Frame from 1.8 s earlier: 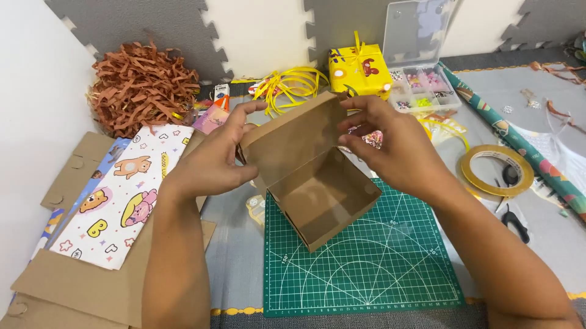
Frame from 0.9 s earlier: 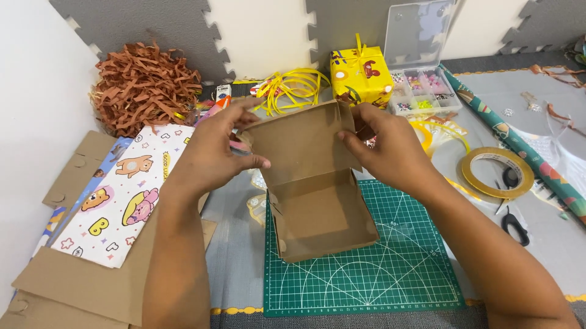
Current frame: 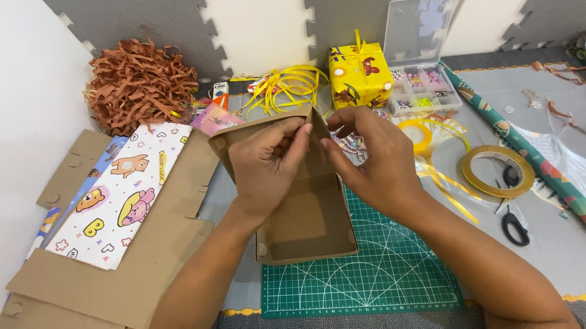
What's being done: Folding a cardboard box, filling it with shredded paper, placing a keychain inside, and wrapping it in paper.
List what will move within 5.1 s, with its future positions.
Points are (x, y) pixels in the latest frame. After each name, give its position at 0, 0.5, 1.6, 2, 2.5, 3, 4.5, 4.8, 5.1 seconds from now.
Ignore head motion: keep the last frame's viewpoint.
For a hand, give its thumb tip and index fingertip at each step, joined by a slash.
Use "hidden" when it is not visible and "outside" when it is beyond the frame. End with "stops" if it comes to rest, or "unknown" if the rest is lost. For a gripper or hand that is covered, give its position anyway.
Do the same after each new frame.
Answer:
brown cardboard box with hinged lid: (304, 192) (306, 193) (300, 189) (300, 187) (299, 186) (297, 185) (296, 184) (297, 184) (294, 180)
left hand: (308, 127)/(308, 126) (323, 133)/(322, 122) (312, 135)/(314, 134) (312, 132)/(314, 133) (314, 130)/(320, 128) (319, 135)/(320, 132) (315, 131)/(318, 128) (322, 135)/(322, 130) (318, 133)/(320, 132)
right hand: (330, 139)/(332, 123) (338, 133)/(337, 123) (331, 131)/(330, 128) (331, 130)/(330, 129) (330, 132)/(331, 133) (328, 137)/(332, 137) (329, 137)/(326, 132) (330, 136)/(328, 132) (326, 136)/(338, 117)

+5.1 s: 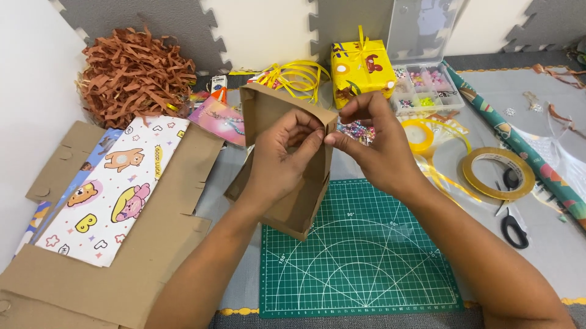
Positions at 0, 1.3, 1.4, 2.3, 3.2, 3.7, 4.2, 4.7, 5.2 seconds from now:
brown cardboard box with hinged lid: (298, 178) (302, 172) (298, 164) (325, 158) (318, 153) (328, 157) (324, 165) stops
left hand: (324, 131)/(325, 130) (328, 134)/(311, 146) (314, 128)/(285, 133) (269, 111)/(285, 94) (290, 123)/(280, 111) (300, 171)/(287, 148) (289, 187)/(279, 159) (287, 184)/(275, 157) (283, 196)/(297, 196)
right hand: (331, 134)/(344, 114) (323, 144)/(330, 109) (331, 142)/(332, 106) (375, 121)/(370, 88) (364, 114)/(367, 116) (366, 160)/(372, 166) (361, 148)/(366, 163) (387, 187)/(376, 196) (371, 204)/(370, 213)

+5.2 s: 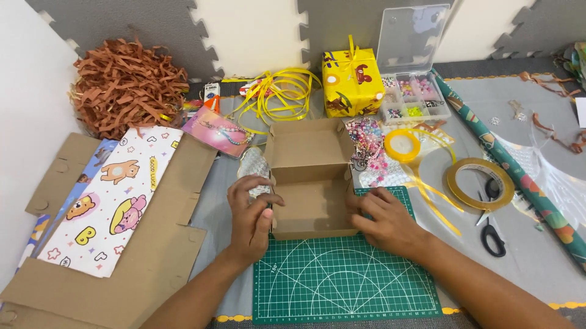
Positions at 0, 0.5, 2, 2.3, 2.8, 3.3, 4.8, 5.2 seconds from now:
brown cardboard box with hinged lid: (310, 180) (311, 171) (298, 182) (302, 179) (297, 181) (270, 206) (318, 214) (318, 214)
handful of brown shredded paper: hidden hidden hidden hidden hidden hidden (114, 10) (211, 7)
left hand: (269, 210)/(283, 208) (267, 192)/(253, 185) (280, 219)/(277, 230) (292, 214)/(279, 227) (295, 240)/(283, 227) (244, 199)/(251, 180) (244, 195)/(249, 175) (246, 194)/(242, 173)
right hand: (354, 214)/(353, 222) (357, 204)/(351, 208) (332, 235)/(347, 230) (322, 228)/(342, 227) (333, 208)/(333, 197) (177, 117)/(173, 97) outside outside

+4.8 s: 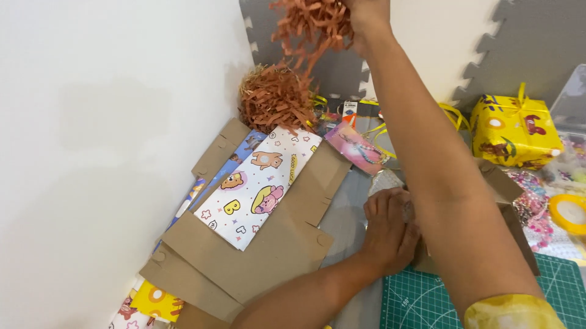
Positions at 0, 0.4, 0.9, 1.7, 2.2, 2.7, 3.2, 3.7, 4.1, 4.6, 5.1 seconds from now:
handful of brown shredded paper: (313, 26) (455, 35) (560, 202) (508, 206) (527, 235) (498, 220) (507, 218) (501, 212) (494, 211) (502, 221) (522, 207)
left hand: (413, 219)/(412, 200) (412, 219)/(400, 195) outside/(543, 122) (493, 208)/(512, 183) (522, 245)/(553, 180) (502, 207)/(500, 181) (463, 191)/(471, 192) (542, 215)/(496, 154) (457, 198)/(469, 192) (492, 211)/(493, 189) (504, 244)/(501, 161)
right hand: (340, 6)/outside (513, 12)/outside (567, 189)/outside (502, 231)/(512, 219) (521, 235)/(525, 217) (508, 242)/(533, 195) (578, 225)/(560, 202) (508, 215)/(519, 184) (534, 213)/(539, 197) (515, 224)/(512, 205) (545, 209)/(563, 176)

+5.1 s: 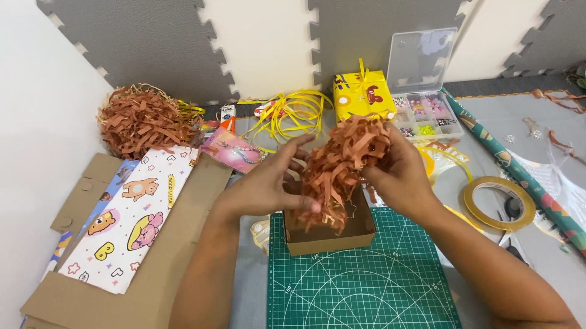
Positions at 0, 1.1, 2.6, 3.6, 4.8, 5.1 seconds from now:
handful of brown shredded paper: (341, 169) (317, 191) (330, 203) (326, 205) (328, 218) (328, 215)
left hand: (318, 208)/(312, 135) (328, 205)/(325, 179) (307, 200)/(315, 188) (312, 199)/(318, 170) (316, 188)/(323, 187) (309, 214)/(306, 191)
right hand: (358, 166)/(359, 136) (318, 221)/(333, 187) (363, 202)/(355, 190) (355, 199)/(340, 188) (346, 173)/(336, 167) (337, 182)/(337, 182)

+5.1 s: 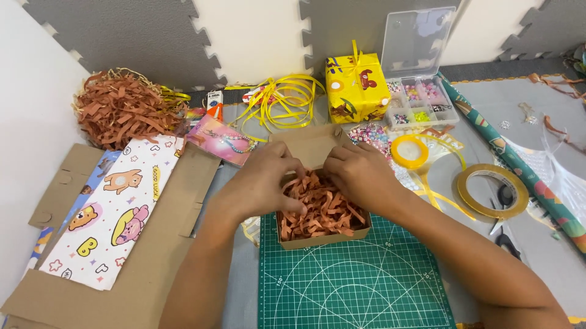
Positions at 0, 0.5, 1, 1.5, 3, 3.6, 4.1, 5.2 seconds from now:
brown cardboard box with hinged lid: (319, 187) (319, 187) (319, 187) (319, 187) (319, 187) (318, 191) (319, 189) (325, 169)
handful of brown shredded paper: (320, 207) (317, 211) (318, 202) (315, 209) (321, 211) (321, 217) (312, 213) (305, 209)
left hand: (301, 207)/(298, 183) (295, 201)/(297, 189) (291, 189)/(298, 167) (271, 228)/(269, 213) (313, 208)/(319, 189) (283, 198)/(296, 178) (285, 171)/(261, 162) (273, 168)/(276, 134)
right hand: (330, 173)/(330, 173) (341, 211)/(326, 191) (356, 195)/(336, 186) (338, 201)/(325, 183) (350, 219)/(344, 218) (359, 215)/(355, 207) (317, 245)/(320, 222) (315, 211)/(305, 194)

